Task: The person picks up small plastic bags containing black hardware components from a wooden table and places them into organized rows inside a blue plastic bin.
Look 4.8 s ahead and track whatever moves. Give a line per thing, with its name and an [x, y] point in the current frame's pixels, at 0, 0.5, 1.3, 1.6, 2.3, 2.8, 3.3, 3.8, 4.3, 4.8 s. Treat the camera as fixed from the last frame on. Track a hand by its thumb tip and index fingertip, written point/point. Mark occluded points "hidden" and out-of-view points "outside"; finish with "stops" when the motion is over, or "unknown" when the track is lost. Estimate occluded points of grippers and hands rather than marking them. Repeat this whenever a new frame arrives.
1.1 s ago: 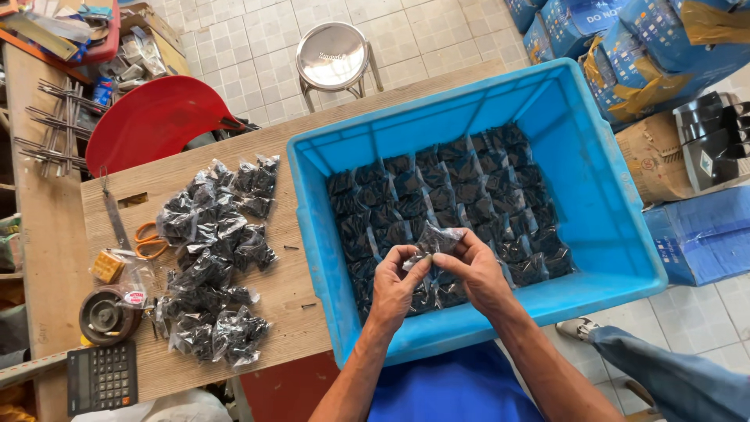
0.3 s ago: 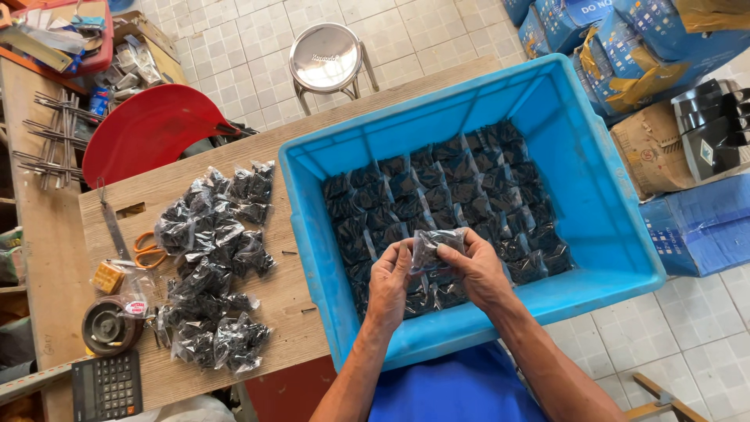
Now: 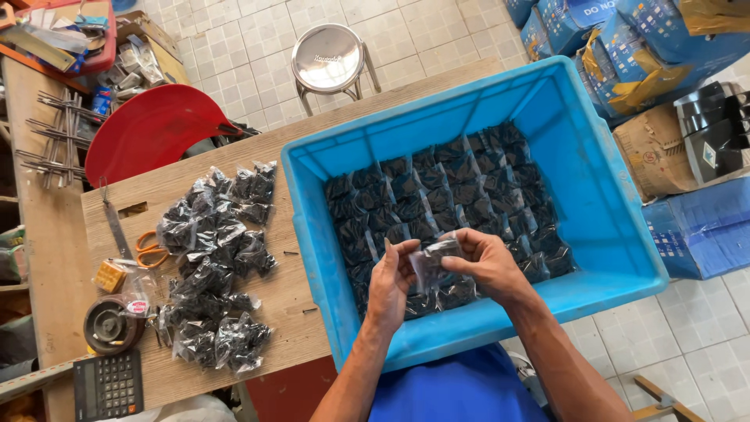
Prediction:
small plastic bag of black hardware: [435, 257] [426, 251] [420, 257] [417, 262] [412, 256] [424, 254] [426, 252] [496, 164] [503, 161] hidden
left hand: [389, 244]/[417, 242] [429, 261]/[421, 265] [424, 258]/[419, 258] [427, 269]/[415, 259] [428, 267]/[413, 249] [430, 265]/[417, 244] [424, 257]/[419, 252] [403, 257]/[391, 242] [389, 267]/[377, 255] [392, 266]/[382, 256]
right hand: [438, 261]/[440, 242] [433, 259]/[432, 238] [424, 271]/[426, 249] [421, 279]/[419, 256] [419, 276]/[418, 257] [417, 276]/[420, 259] [417, 269]/[419, 256] [498, 162]/[503, 159] [518, 162]/[523, 166] [464, 174]/[503, 154]

